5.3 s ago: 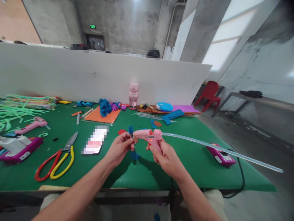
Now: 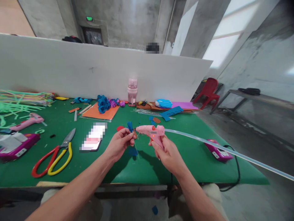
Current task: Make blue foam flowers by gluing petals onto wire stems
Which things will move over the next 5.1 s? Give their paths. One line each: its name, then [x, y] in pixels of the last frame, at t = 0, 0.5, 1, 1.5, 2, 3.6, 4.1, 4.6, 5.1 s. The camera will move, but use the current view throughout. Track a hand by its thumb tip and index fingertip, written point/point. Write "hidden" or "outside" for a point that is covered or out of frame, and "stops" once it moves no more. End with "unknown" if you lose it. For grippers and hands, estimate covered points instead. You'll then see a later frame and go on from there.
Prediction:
pink hot glue gun: hidden hidden hidden [154, 132] [154, 132] [152, 133] [158, 130] [167, 135] [171, 138]

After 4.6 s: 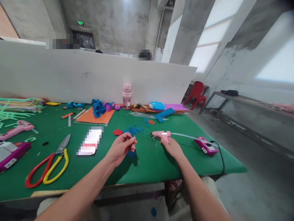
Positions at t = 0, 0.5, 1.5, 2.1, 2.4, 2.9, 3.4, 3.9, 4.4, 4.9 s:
blue foam flower on wire stem: [132, 132] [130, 131] [133, 133] [134, 133] [134, 134] [138, 132] [134, 133] [134, 133] [135, 136] [140, 141]
left hand: [136, 138]/[131, 140] [135, 137]/[132, 139] [137, 139]/[135, 141] [132, 134]/[134, 135] [134, 135]/[134, 137] [138, 138]/[140, 139] [136, 138]/[135, 142] [137, 139]/[136, 144] [132, 139]/[134, 138] [136, 143]/[140, 142]
right hand: [163, 139]/[163, 141] [149, 130]/[146, 134] [139, 139]/[138, 142] [137, 141]/[137, 144] [136, 143]/[136, 145] [139, 141]/[137, 143] [137, 143]/[136, 146] [135, 144]/[135, 145] [146, 137]/[145, 139] [140, 146]/[140, 138]

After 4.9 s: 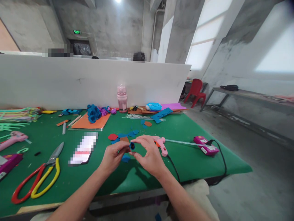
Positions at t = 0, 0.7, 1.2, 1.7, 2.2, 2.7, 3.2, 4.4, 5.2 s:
blue foam flower on wire stem: [132, 145] [133, 144] [121, 134] [132, 142] [134, 140] [132, 138] [135, 139] [130, 142] [142, 133]
left hand: [128, 148]/[132, 147] [129, 148]/[132, 146] [125, 141]/[124, 144] [133, 150]/[133, 156] [135, 149]/[135, 153] [133, 147]/[133, 150] [135, 148]/[135, 150] [131, 147]/[129, 149] [113, 146]/[117, 147]
right hand: [132, 152]/[131, 143] [133, 152]/[133, 143] [141, 140]/[138, 145] [133, 150]/[128, 145] [135, 147]/[132, 144] [138, 143]/[138, 143] [134, 147]/[134, 148] [132, 151]/[132, 153] [142, 142]/[142, 143]

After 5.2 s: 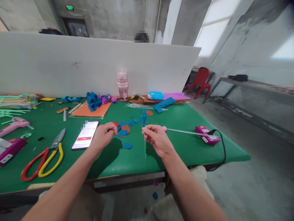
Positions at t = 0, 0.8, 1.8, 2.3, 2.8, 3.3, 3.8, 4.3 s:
blue foam flower on wire stem: [144, 120] [174, 109] [131, 128] [120, 121] [97, 114] [113, 121] [111, 133] [119, 134]
blue foam petal: [127, 145] [133, 148] stops
left hand: [114, 132]/[118, 134] [134, 150]/[139, 151] [133, 137]/[133, 135] [126, 128]/[122, 132] [104, 121]/[100, 124] [119, 129]/[114, 131] [120, 142]/[115, 142] [126, 143]/[124, 142]
right hand: [143, 129]/[144, 131] [169, 116]/[171, 117] [133, 134]/[133, 138] [126, 142]/[126, 144] [113, 202]/[108, 201] [136, 150]/[136, 152] [139, 163]/[139, 160] [130, 219]/[128, 214]

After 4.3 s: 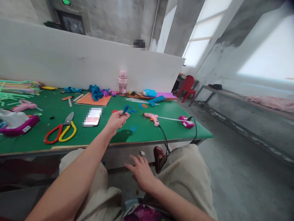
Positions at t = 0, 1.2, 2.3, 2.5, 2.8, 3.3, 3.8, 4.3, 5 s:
blue foam flower on wire stem: [125, 110] [115, 98] [121, 111] [121, 111] [120, 110] [125, 111] [119, 106] [126, 107] [130, 115]
blue foam petal: [133, 129] [133, 129] [133, 129] [133, 128] [131, 119] [133, 116] stops
blue foam petal: hidden [124, 117] [124, 117] [124, 117] [124, 117] [130, 114] [134, 112] [132, 121] [132, 120]
left hand: [131, 116]/[129, 116] [122, 103]/[121, 106] [122, 117]/[122, 119] [121, 116]/[121, 118] [121, 114]/[121, 117] [126, 112]/[128, 113] [126, 109]/[125, 111] [134, 116]/[131, 118] [130, 124]/[129, 125]
right hand: [131, 172]/[128, 170] [142, 113]/[141, 117] [138, 118]/[135, 118] [134, 129]/[134, 128] [134, 120]/[132, 117] [133, 111]/[133, 116] [135, 112]/[136, 113] [154, 110]/[154, 114] [153, 117]/[157, 123]

